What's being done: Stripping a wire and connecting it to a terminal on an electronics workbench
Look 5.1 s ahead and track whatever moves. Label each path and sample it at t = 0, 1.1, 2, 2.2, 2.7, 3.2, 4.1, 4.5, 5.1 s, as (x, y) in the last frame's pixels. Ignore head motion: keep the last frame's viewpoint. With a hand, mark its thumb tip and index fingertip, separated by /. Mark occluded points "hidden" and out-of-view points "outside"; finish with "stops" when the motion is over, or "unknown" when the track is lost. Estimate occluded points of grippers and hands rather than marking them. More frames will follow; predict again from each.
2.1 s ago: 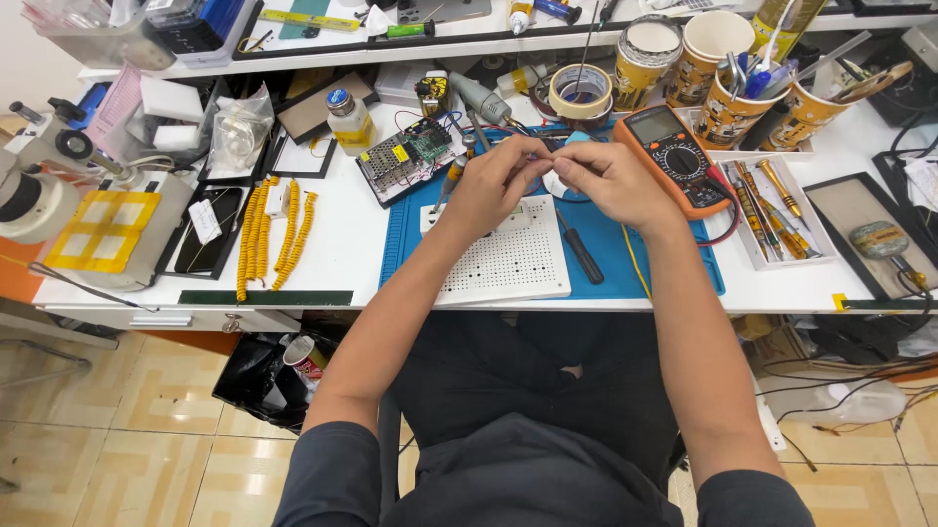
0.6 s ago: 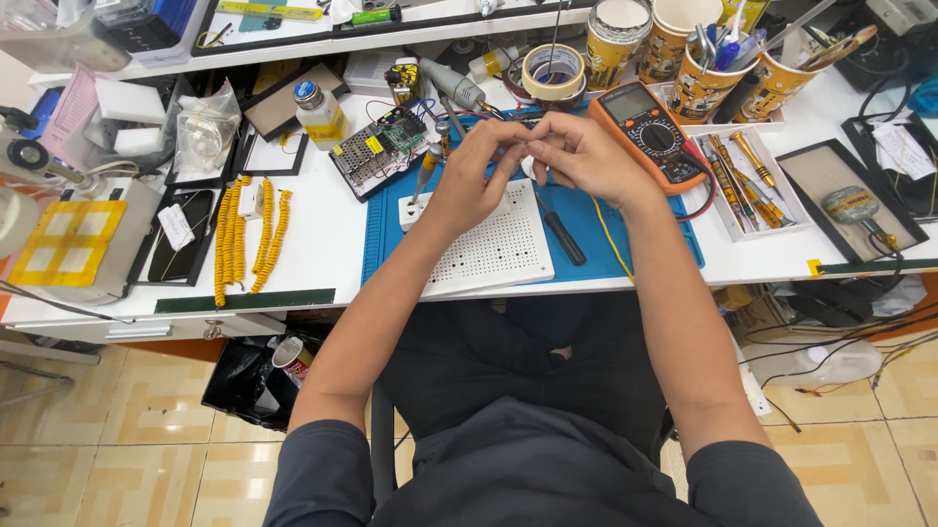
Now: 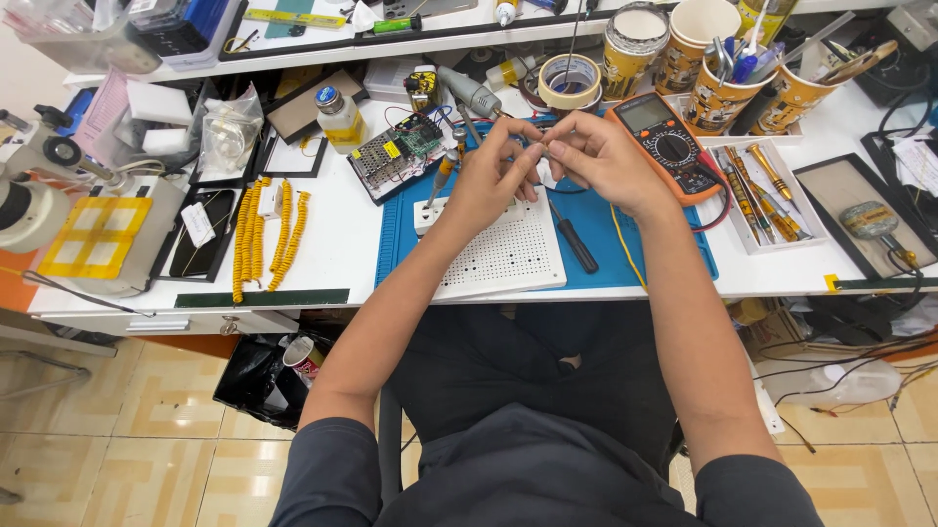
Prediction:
left hand: (536, 150)/(537, 137) (533, 153)/(535, 152) (544, 160)/(550, 157) (537, 156)/(548, 157) (536, 160)/(539, 162) (540, 156)/(541, 159) (544, 157)/(544, 155) (535, 148)/(539, 138) (531, 153)/(533, 141)
right hand: (548, 143)/(542, 143) (541, 157)/(543, 152) (576, 132)/(576, 136) (556, 165)/(554, 161) (541, 177)/(537, 173) (565, 143)/(574, 140) (552, 145)/(552, 147) (552, 145)/(562, 148) (549, 144)/(556, 143)

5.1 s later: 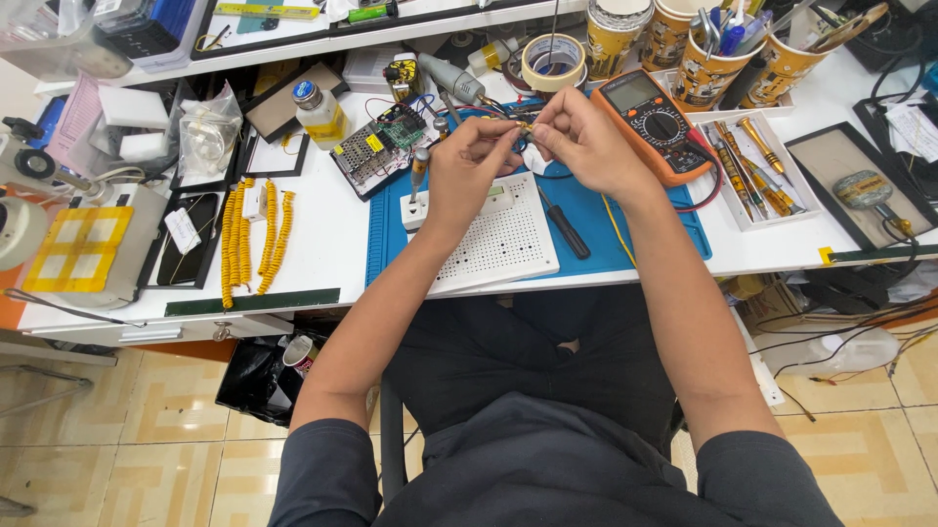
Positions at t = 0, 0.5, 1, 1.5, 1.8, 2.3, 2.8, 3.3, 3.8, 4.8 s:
yellow wire: (617, 231) (615, 232) (613, 231) (614, 232) (615, 234) (613, 233) (615, 228) (625, 225) (645, 239) (568, 264)
thin wooden stick: (529, 129) (524, 129) (518, 130) (513, 128) (513, 129) (511, 127) (539, 108) (546, 139) (550, 194) hidden
left hand: (515, 139)/(516, 127) (511, 135)/(512, 129) (505, 128)/(507, 128) (504, 127)/(504, 131) (502, 127)/(501, 128) (492, 124)/(497, 122) (517, 131)/(508, 108) (529, 141)/(527, 146) (539, 170)/(541, 171) (538, 241)/(542, 230)
right hand: (534, 129)/(540, 127) (526, 129)/(536, 128) (524, 135)/(524, 132) (523, 134)/(526, 130) (526, 135)/(518, 134) (525, 131)/(514, 126) (543, 111)/(539, 99) (553, 139)/(549, 135) (555, 199)/(524, 171) (580, 265)/(564, 255)

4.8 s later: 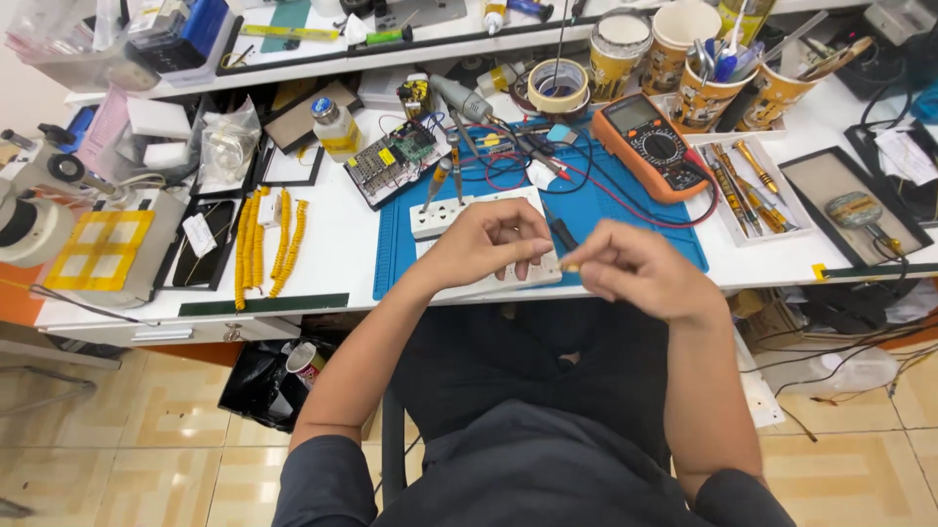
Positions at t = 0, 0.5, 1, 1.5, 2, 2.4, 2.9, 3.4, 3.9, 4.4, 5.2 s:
yellow wire: (573, 269) (631, 381) (612, 342) (609, 366) (564, 408) (583, 443) (614, 362) (606, 358) (588, 422) (603, 421) (580, 436)
thin wooden stick: hidden hidden (623, 351) (619, 373) (581, 413) (597, 445) (624, 370) (617, 367) (629, 431) (614, 426) (621, 442)
thin rubber band: hidden hidden (578, 377) (572, 381) (570, 404) (568, 421) (595, 381) (592, 379) (577, 421) (584, 406) (575, 419)
left hand: (545, 246)/(549, 236) (578, 378)/(590, 368) (548, 414)/(555, 412) (541, 404)/(542, 405) (554, 404)/(557, 403) (560, 406)/(561, 403) (578, 413)/(580, 403) (581, 403)/(579, 398) (580, 401)/(584, 398) (571, 400)/(574, 392) (569, 398)/(572, 394)
right hand: (584, 270)/(570, 261) (609, 369)/(584, 360) (625, 352)/(611, 332) (620, 373)/(600, 349) (580, 414)/(560, 411) (594, 440)/(567, 435) (625, 372)/(609, 357) (621, 369)/(607, 353) (605, 428)/(598, 432) (620, 423)/(600, 418) (592, 434)/(583, 441)

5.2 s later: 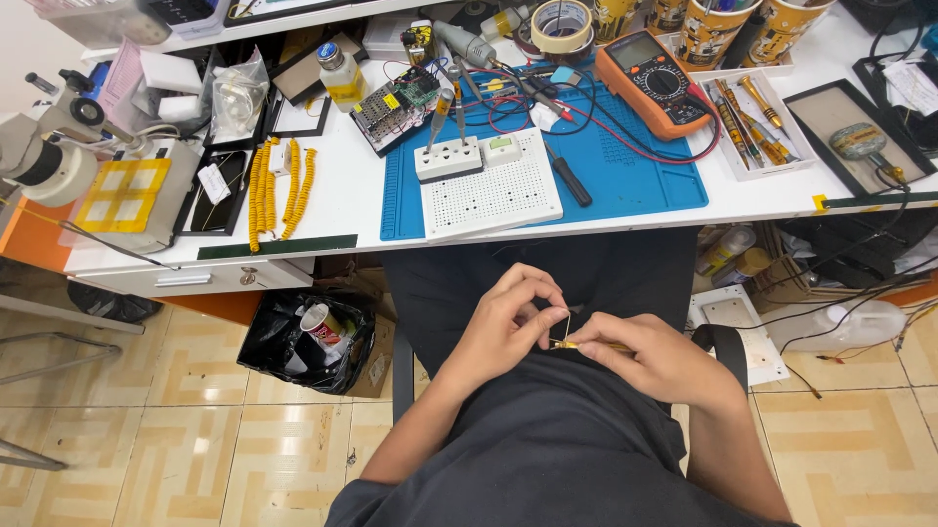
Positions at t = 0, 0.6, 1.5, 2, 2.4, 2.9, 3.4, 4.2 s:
yellow wire: (570, 346) (585, 332) (569, 334) (640, 370) (616, 331) (586, 282) (573, 336) (573, 293)
thin wooden stick: (608, 348) (596, 335) (611, 337) (611, 301) (613, 330) (596, 290) (604, 336) (583, 300)
thin rubber band: (566, 329) (572, 323) (570, 322) (590, 303) (578, 323) (575, 290) (568, 336) (567, 291)
left hand: (560, 309)/(562, 306) (563, 313)/(566, 313) (567, 309)/(568, 308) (574, 310)/(578, 308) (571, 315)/(573, 316) (567, 306)/(567, 297) (570, 321)/(568, 323) (549, 293)/(556, 272)
right hand: (581, 343)/(573, 350) (600, 338)/(583, 326) (588, 335)/(578, 342) (615, 303)/(605, 292) (595, 329)/(586, 329) (596, 290)/(583, 278) (592, 335)/(592, 343) (581, 301)/(571, 287)

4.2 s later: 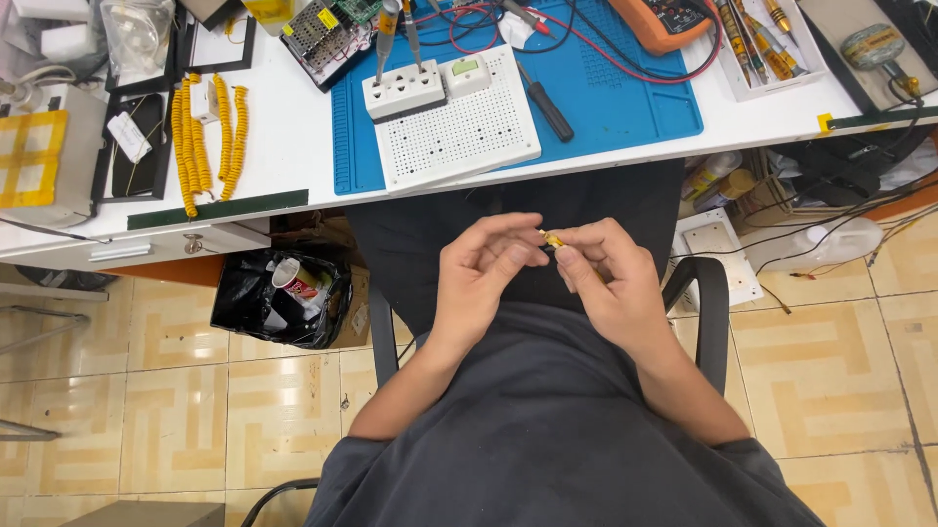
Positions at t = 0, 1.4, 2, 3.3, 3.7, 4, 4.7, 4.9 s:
yellow wire: (554, 242) (532, 332) (527, 259) (536, 301) (529, 292) (536, 302) (542, 300) (545, 311)
thin wooden stick: (566, 249) hidden (526, 241) (520, 245) (521, 266) (520, 247) (522, 246) (526, 258)
left hand: (528, 244)/(534, 219) (528, 347)/(529, 326) (505, 226)/(497, 215) (495, 237)/(502, 220) (500, 247)/(508, 259) (497, 229)/(504, 204) (497, 237)/(470, 213) (486, 244)/(482, 228)
right hand: (563, 250)/(552, 234) (538, 331)/(530, 339) (542, 250)/(528, 231) (541, 254)/(532, 254) (545, 269)/(530, 294) (541, 256)/(523, 279) (547, 256)/(533, 273) (552, 263)/(540, 283)

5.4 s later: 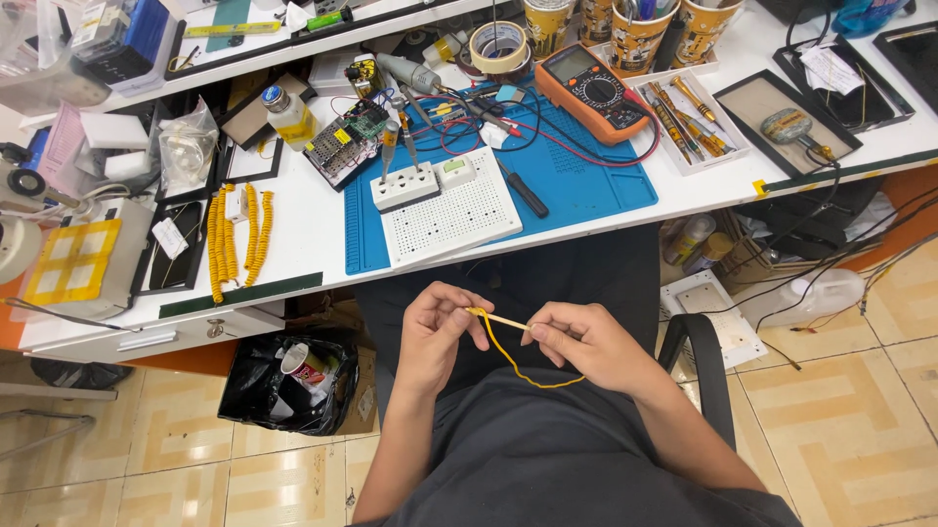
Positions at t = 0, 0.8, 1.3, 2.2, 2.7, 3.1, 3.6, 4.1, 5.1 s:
yellow wire: (542, 385) (536, 388) (545, 346) (509, 257) (467, 248) (567, 273) (565, 281) (525, 239) (516, 251)
thin wooden stick: (514, 324) (517, 309) (531, 260) (493, 203) (431, 206) (401, 223) (385, 233) (447, 125) (468, 104)
white perforated board with power socket: (446, 206) (446, 206) (446, 206) (431, 196) (382, 197) (360, 200) (338, 206) (330, 212) (330, 212)
left hand: (467, 308)/(466, 306) (470, 292)/(475, 286) (342, 244)/(312, 234) (425, 254)/(378, 225) (366, 252)/(341, 233) (349, 255)/(322, 243) (345, 252)/(302, 239) (433, 134)/(368, 130) (449, 98)/(447, 73)
right hand: (534, 325)/(527, 346) (537, 313)/(525, 329) (550, 258)/(537, 268) (508, 209)/(507, 227) (448, 215)/(445, 229) (424, 232)/(423, 244) (405, 237)/(403, 252) (468, 121)/(477, 120) (483, 109)/(489, 134)

